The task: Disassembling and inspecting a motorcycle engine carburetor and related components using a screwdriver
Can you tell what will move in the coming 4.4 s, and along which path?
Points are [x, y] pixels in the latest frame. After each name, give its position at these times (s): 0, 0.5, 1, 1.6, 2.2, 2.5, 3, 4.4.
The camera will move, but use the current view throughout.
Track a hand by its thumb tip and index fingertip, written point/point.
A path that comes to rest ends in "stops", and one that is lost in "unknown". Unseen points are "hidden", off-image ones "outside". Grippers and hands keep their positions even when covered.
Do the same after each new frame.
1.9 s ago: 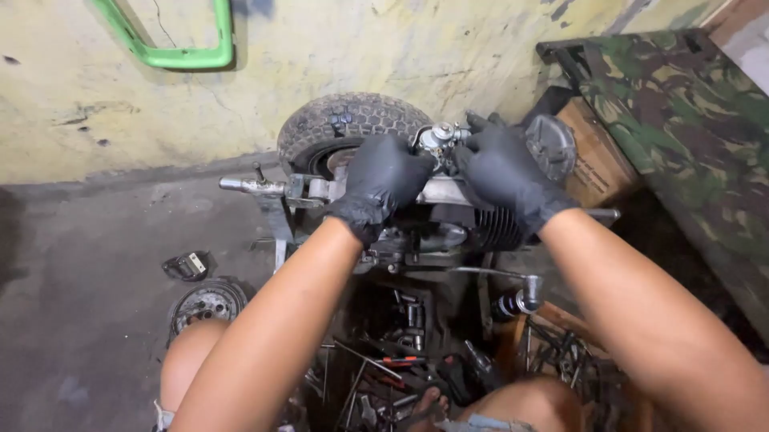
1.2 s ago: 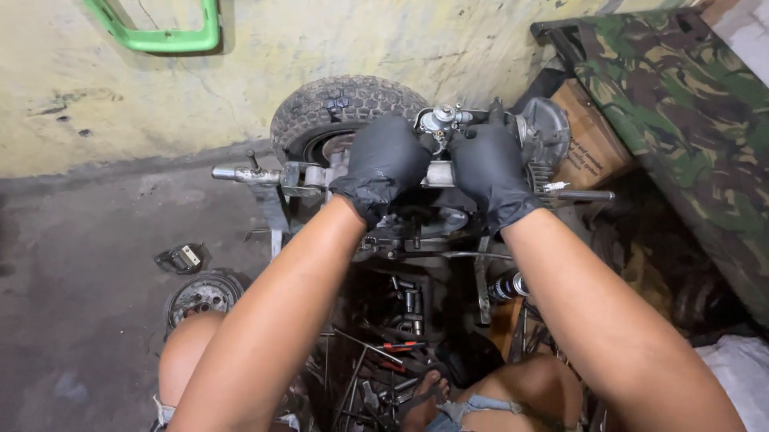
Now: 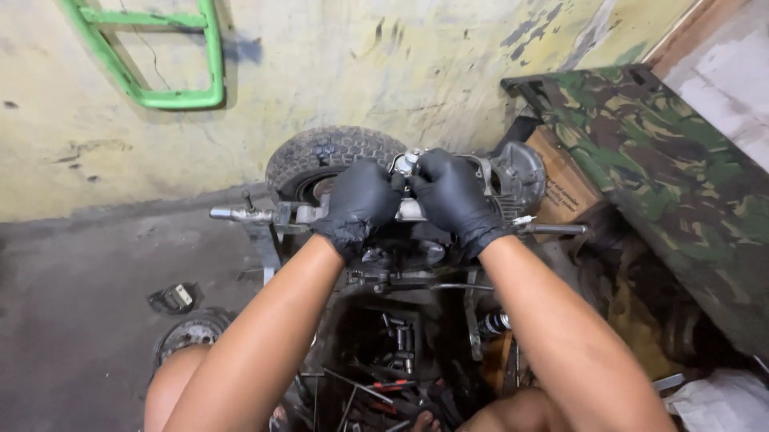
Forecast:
silver carburetor: [407, 168] [411, 162] [410, 161] [422, 164] [425, 152] stops
left hand: [397, 200]/[386, 195] [402, 173]/[392, 188] [409, 175]/[391, 192] [418, 166]/[418, 161] [428, 164]/[425, 166] [427, 163]/[424, 166] [428, 165]/[425, 167] [423, 158]/[423, 159]
right hand: [414, 181]/[419, 178] [416, 172]/[424, 175] [418, 169]/[423, 174] [433, 156]/[435, 151] [414, 150]/[413, 156] [412, 142]/[403, 143] [422, 162]/[411, 161] [449, 175]/[450, 168]

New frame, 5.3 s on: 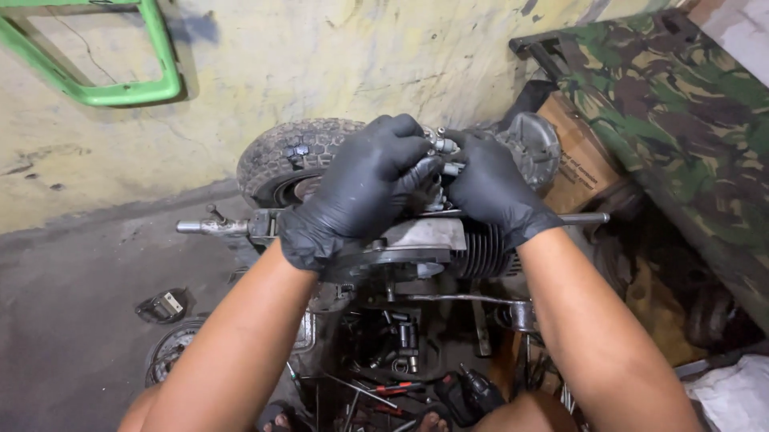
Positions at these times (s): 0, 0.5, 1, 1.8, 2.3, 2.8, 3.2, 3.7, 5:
silver carburetor: [441, 162] [446, 148] [446, 154] [456, 152] [530, 218] hidden hidden hidden hidden
grey fuel hose: hidden hidden hidden hidden hidden [487, 168] [603, 147] outside hidden
left hand: [440, 164]/[427, 168] [444, 145]/[432, 150] [452, 136]/[442, 137] [477, 97]/[468, 110] unknown
right hand: [443, 183]/[441, 134] [445, 163]/[437, 140] [445, 170]/[431, 155] [431, 160]/[417, 137] [464, 178]/[458, 156] [448, 193]/[442, 181] [506, 192]/[483, 195] [641, 360]/[603, 312] outside

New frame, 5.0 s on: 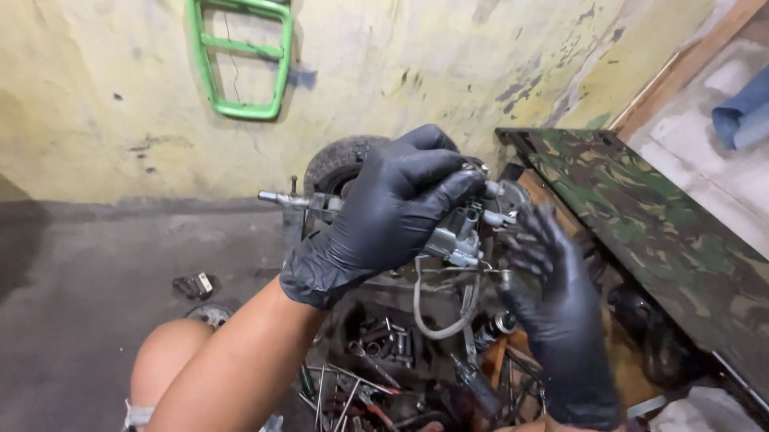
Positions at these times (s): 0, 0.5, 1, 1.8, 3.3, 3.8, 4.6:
silver carburetor: [469, 222] [496, 224] [452, 241] [444, 233] [444, 221] stops
grey fuel hose: [437, 335] [452, 329] [431, 338] [428, 309] [435, 295] [437, 305] [439, 306]
metal sleeve nut: hidden hidden [419, 252] [411, 244] [411, 234] [415, 230] [417, 225]
left hand: [478, 175]/[486, 174] [497, 230]/[506, 213] [407, 256]/[406, 244] [396, 263]/[392, 262] [331, 281]/[332, 291] [412, 240]/[416, 217] [415, 228]/[417, 217]
right hand: [497, 279]/[546, 209] [470, 270]/[483, 209] [449, 249]/[478, 210] [442, 241]/[467, 201] [444, 230]/[459, 197] [449, 229]/[470, 195] [445, 236]/[471, 199]

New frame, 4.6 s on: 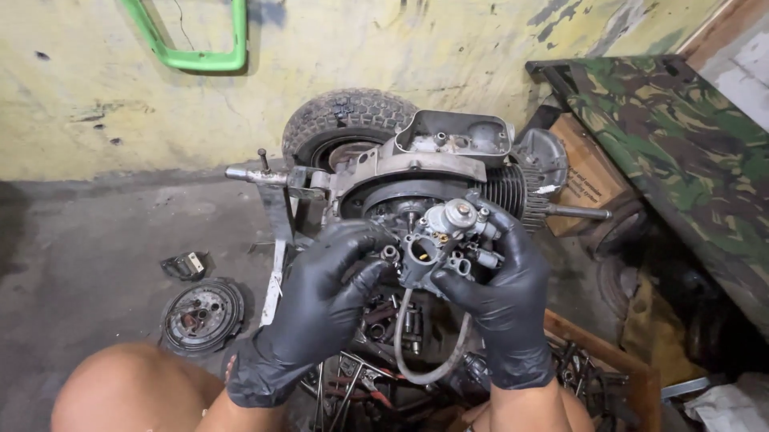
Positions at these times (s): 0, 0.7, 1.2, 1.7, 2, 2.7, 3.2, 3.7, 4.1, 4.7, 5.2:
silver carburetor: [441, 246] [416, 245] [411, 239] [406, 228] [361, 230] [354, 245] [354, 248] [352, 246] [349, 239] [351, 237] [332, 236]
grey fuel hose: [421, 379] [414, 366] [409, 360] [395, 366] [378, 368] [354, 373] [348, 364] [344, 365] [338, 370] [335, 359] [332, 364]
left hand: [385, 261]/[391, 241] [312, 270]/[316, 283] [335, 223]/[344, 216] [368, 227]/[378, 202] [334, 229]/[336, 205] [338, 243]/[344, 224] [362, 260]/[353, 228] [363, 261]/[341, 221] [358, 244]/[356, 214] [366, 251]/[355, 214] [318, 235]/[308, 205]
right hand: [434, 269]/[477, 203] [409, 268]/[446, 201] [403, 263]/[443, 200] [394, 255]/[447, 196] [378, 265]/[401, 211] [383, 277]/[395, 238] [366, 271]/[381, 251] [360, 278]/[375, 259] [359, 269]/[382, 242] [374, 272]/[378, 244] [344, 280]/[355, 239]

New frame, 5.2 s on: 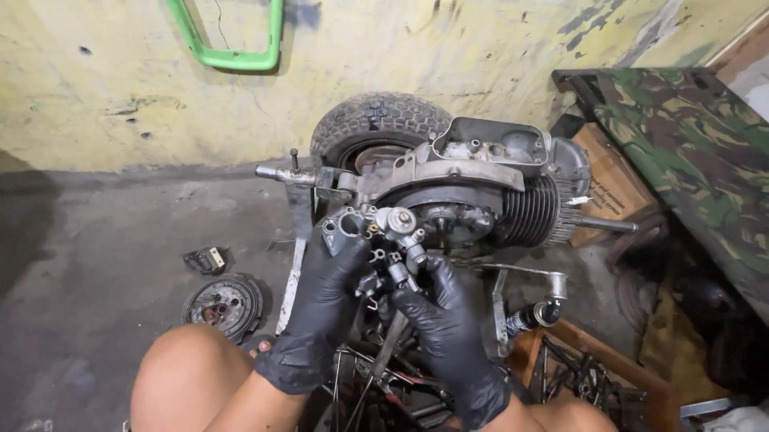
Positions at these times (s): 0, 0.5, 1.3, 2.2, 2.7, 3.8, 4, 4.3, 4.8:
silver carburetor: [377, 240] [362, 242] [355, 244] [359, 242] [368, 243] [392, 241] [412, 244] [425, 241] [451, 240]
grey fuel hose: [377, 370] [384, 374] [394, 381] [398, 377] [387, 367] [391, 370] [396, 398] [425, 394] [429, 385]
left hand: [365, 239]/[351, 208] [371, 242]/[346, 217] [353, 240]/[334, 221] [354, 242]/[326, 220] [378, 262]/[308, 228] [392, 254]/[359, 201] [410, 259]/[374, 201] [433, 257]/[359, 205] [455, 262]/[382, 211]
right hand: [392, 285]/[399, 244] [419, 282]/[413, 266] [411, 272]/[402, 256] [415, 286]/[412, 264] [429, 279]/[411, 269] [423, 302]/[436, 275] [451, 288]/[434, 305] [467, 297]/[465, 281] [501, 283]/[477, 311]

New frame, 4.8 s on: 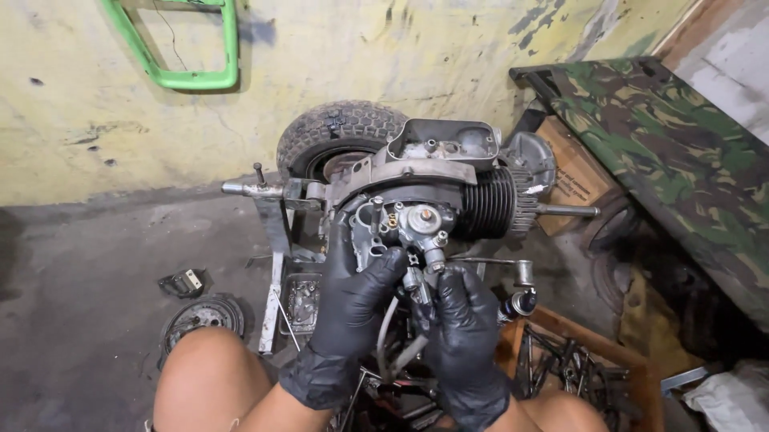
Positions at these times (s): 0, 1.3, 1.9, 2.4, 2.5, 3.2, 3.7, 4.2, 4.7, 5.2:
silver carburetor: [400, 235] [402, 238] [456, 190] [457, 138] stops
grey fuel hose: [387, 376] hidden [405, 365] [412, 347] [408, 346] [400, 351] [398, 363] [372, 331] [423, 312] [433, 254]
left hand: [401, 254]/[338, 214] [404, 253]/[361, 215] [469, 207]/[437, 163] [466, 156]/[432, 124] [458, 157]/[425, 124] [453, 158]/[421, 115] [440, 153]/[398, 78] [438, 214]/[451, 170] [457, 232]/[465, 208] [333, 171]/[361, 115]
right hand: [449, 271]/[429, 300] [430, 289]/[439, 287] [461, 236]/[468, 217] [468, 183]/[468, 174] [465, 183]/[464, 174] [474, 190]/[471, 183] [481, 198]/[480, 189] [537, 206]/[528, 198] [453, 259]/[430, 254] [467, 325]/[450, 313]

